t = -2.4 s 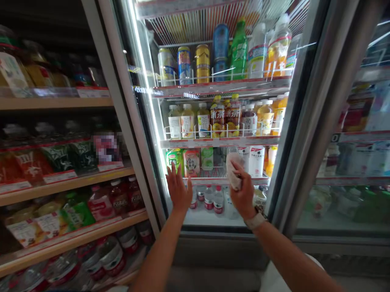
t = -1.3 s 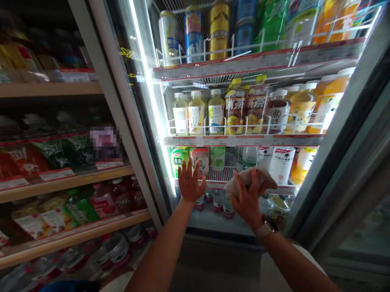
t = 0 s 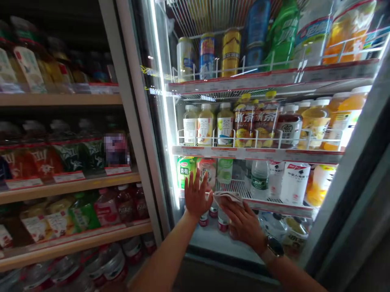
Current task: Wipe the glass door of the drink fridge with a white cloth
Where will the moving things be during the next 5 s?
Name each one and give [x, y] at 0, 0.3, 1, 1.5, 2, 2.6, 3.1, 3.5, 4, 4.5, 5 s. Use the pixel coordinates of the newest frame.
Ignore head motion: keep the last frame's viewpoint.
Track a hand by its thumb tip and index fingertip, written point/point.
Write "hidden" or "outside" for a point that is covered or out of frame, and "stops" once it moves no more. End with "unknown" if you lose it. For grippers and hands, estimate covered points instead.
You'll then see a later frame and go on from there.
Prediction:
white cloth: [228, 200] [237, 186] [227, 197] [245, 190] [230, 201] [223, 207] [244, 190] [232, 197] [224, 204] [254, 188] [231, 197]
right hand: [232, 217]/[220, 205] [227, 202]/[226, 186] [220, 215]/[220, 198] [229, 207]/[235, 188] [230, 215]/[222, 201] [224, 223]/[212, 210] [233, 207]/[233, 193] [232, 212]/[226, 198] [225, 218]/[214, 206] [244, 204]/[244, 189] [232, 211]/[220, 199]

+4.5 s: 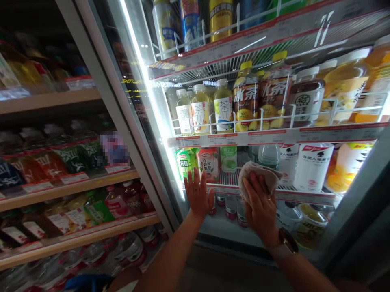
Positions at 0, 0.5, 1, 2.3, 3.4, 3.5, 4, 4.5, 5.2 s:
white cloth: [258, 178] [233, 189] [232, 194] [254, 184] [221, 203] [219, 205] [237, 192] [226, 197] [198, 207]
left hand: [212, 188]/[203, 174] [212, 188]/[203, 174] [211, 188]/[203, 174] [211, 191]/[203, 176] [210, 203]/[205, 188] [211, 205]/[205, 188] [209, 200]/[206, 188] [197, 197]/[197, 185] [183, 186]/[174, 173]
right hand: [248, 196]/[245, 181] [235, 203]/[220, 192] [232, 207]/[220, 196] [248, 203]/[241, 188] [226, 216]/[209, 207] [224, 220]/[206, 213] [237, 209]/[226, 193] [231, 213]/[216, 199] [203, 221]/[188, 214]

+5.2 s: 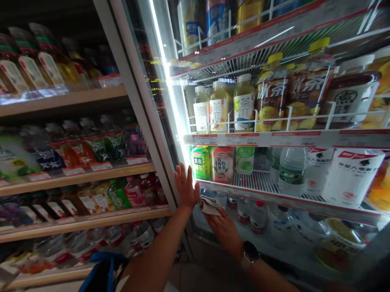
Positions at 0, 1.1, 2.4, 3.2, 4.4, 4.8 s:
white cloth: [210, 205] [298, 187] [284, 202] [294, 196] [301, 200] [263, 208]
left hand: [197, 182]/[189, 169] [243, 201]/[239, 185] [240, 201]/[239, 186] stops
right hand: [215, 220]/[200, 211] [286, 206]/[284, 189] [278, 216]/[279, 202] [286, 212]/[285, 196] [281, 214]/[287, 200] [268, 225]/[253, 210]

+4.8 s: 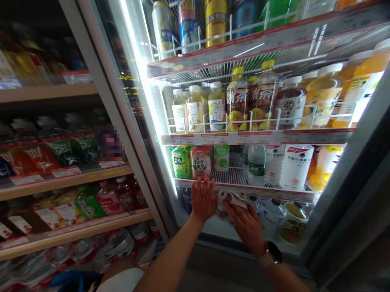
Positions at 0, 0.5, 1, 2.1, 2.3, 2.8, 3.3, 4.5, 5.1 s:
white cloth: [233, 200] [255, 187] [266, 184] [245, 195] [232, 203] [249, 191] [239, 196] [248, 193] [258, 187]
right hand: [238, 214]/[225, 202] [243, 201]/[245, 188] [258, 200]/[259, 184] [240, 208]/[239, 195] [232, 216]/[224, 203] [244, 206]/[243, 191] [244, 211]/[234, 198] [244, 207]/[239, 194] [257, 205]/[252, 190]

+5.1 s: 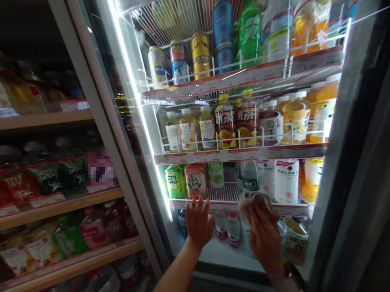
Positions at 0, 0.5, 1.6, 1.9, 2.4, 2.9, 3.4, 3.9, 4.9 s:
white cloth: [254, 204] [225, 226] [224, 219] [276, 196] [227, 228] [279, 196] [225, 235] [276, 194] [278, 192]
right hand: [256, 224]/[249, 208] [231, 244]/[215, 231] [234, 238]/[216, 225] [267, 216]/[267, 200] [234, 246]/[217, 235] [268, 214]/[271, 198] [233, 250]/[216, 242] [262, 213]/[266, 194] [260, 209]/[268, 194]

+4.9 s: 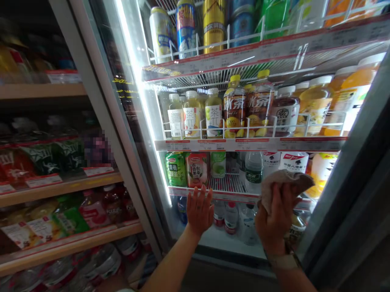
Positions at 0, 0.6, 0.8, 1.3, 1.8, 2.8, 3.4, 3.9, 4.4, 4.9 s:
white cloth: [285, 185] [225, 214] [246, 203] [264, 192] [234, 215] [228, 222] [263, 190] [209, 224] [253, 184] [202, 212]
left hand: [210, 205]/[210, 192] [211, 205]/[210, 192] [210, 205]/[210, 192] [210, 205]/[210, 192] [210, 205]/[209, 192] [209, 204]/[209, 192] [210, 204]/[210, 193] [189, 199]/[184, 186] stops
right hand: [263, 200]/[276, 187] [232, 232]/[215, 222] [250, 220]/[239, 206] [247, 208]/[253, 194] [242, 230]/[227, 219] [236, 239]/[219, 227] [252, 208]/[256, 193] [218, 240]/[202, 231] [246, 203]/[246, 189] [208, 230]/[192, 219]

